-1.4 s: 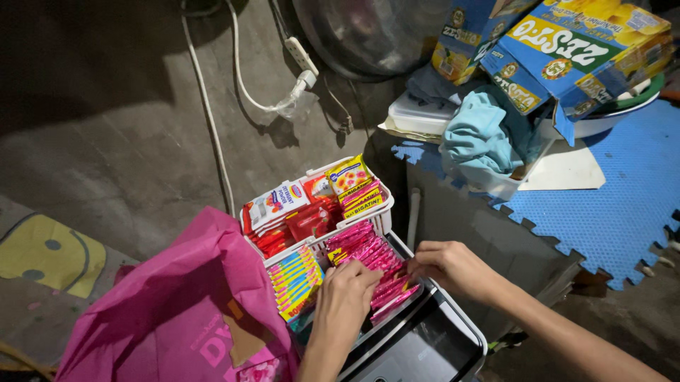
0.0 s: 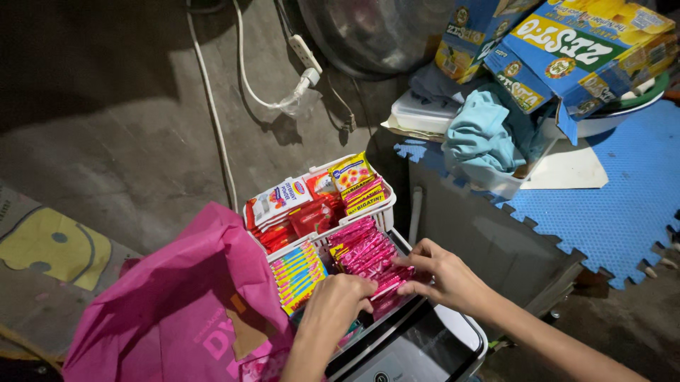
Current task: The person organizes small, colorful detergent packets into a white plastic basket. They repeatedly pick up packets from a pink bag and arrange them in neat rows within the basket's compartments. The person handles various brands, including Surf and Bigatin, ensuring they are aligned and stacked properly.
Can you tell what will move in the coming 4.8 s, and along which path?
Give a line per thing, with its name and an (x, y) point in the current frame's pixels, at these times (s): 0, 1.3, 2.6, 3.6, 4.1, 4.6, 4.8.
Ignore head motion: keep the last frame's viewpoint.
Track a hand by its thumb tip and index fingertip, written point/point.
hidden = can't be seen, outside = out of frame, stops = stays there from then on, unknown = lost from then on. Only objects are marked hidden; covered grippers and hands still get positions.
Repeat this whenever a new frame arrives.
pink floral detergent packet: (260, 370) (260, 370) (167, 303) (369, 246) (409, 226) (388, 272) (387, 277)
row of pink detergent packets: (371, 262) (386, 288) (386, 288) (386, 288) (379, 266) (373, 262) (376, 260)
left hand: (370, 303)/(373, 288) (256, 320)/(252, 305) (159, 298)/(135, 279) (356, 273)/(346, 257) (408, 320)/(394, 298) (389, 311)/(386, 295) (378, 283)/(372, 267)
right hand: (402, 294)/(393, 263) (318, 306)/(301, 262) (289, 279)/(282, 258) (370, 240)/(364, 229) (415, 222)/(413, 218) (400, 269)/(401, 258) (397, 273)/(401, 260)

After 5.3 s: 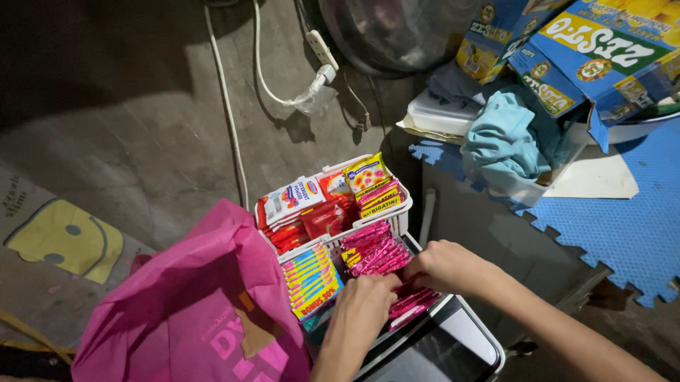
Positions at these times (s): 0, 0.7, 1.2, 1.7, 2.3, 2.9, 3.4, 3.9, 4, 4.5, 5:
left hand: (392, 293)/(396, 286) (374, 253)/(364, 242) (369, 254)/(366, 238) (348, 267)/(331, 259) (357, 262)/(342, 261) (369, 258)/(343, 259) (350, 251)/(343, 255) (385, 258)/(351, 240) (387, 262)/(373, 243) (396, 285)/(395, 284) (392, 286)/(391, 277)
right hand: (418, 285)/(410, 283) (411, 346)/(379, 270) (396, 325)/(375, 255) (410, 279)/(403, 227) (419, 229)/(401, 222) (419, 232)/(393, 234) (416, 240)/(395, 232) (395, 269)/(391, 231) (401, 259)/(395, 232) (429, 271)/(421, 275) (416, 294)/(415, 288)

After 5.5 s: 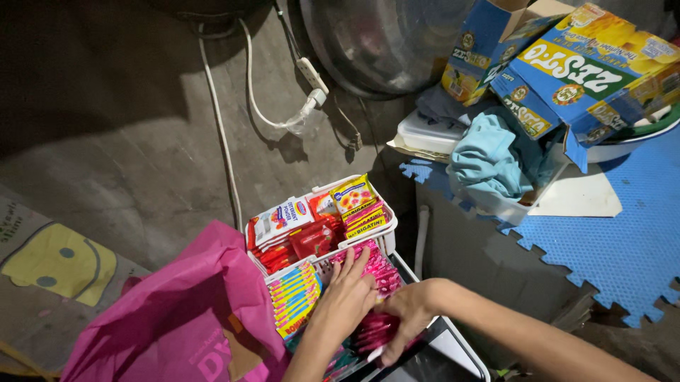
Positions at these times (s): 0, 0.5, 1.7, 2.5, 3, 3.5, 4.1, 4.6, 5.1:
left hand: (375, 293)/(369, 288) (359, 289)/(360, 279) (358, 324)/(355, 320) (339, 296)/(341, 302) (332, 282)/(327, 268) (333, 295)/(294, 274) (336, 324)/(298, 295) (277, 319)/(267, 299) (232, 361)/(200, 325)
right hand: (389, 361)/(379, 317) (408, 324)/(404, 300) (360, 361)/(376, 329) (408, 271)/(386, 268) (381, 336)/(377, 285) (340, 315)/(346, 266) (344, 335)/(344, 284) (328, 329)/(320, 294) (240, 365)/(239, 338)

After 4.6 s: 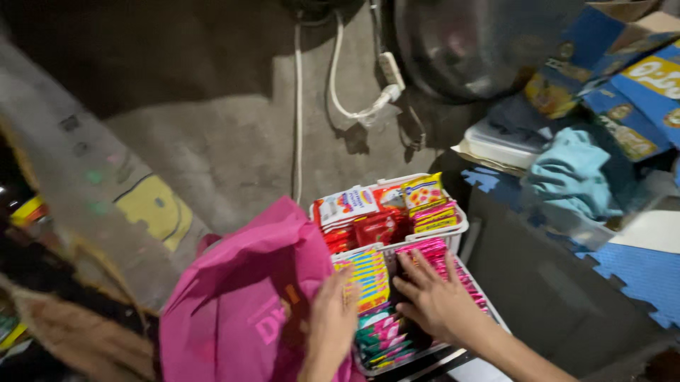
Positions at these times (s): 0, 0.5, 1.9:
brown cardboard piece: (296, 315) (310, 316) (371, 201)
left hand: (352, 289)/(342, 270) (295, 324)/(271, 285) (349, 224)/(340, 202)
right hand: (399, 308)/(393, 275) (319, 323)/(319, 299) (396, 185)/(395, 166)

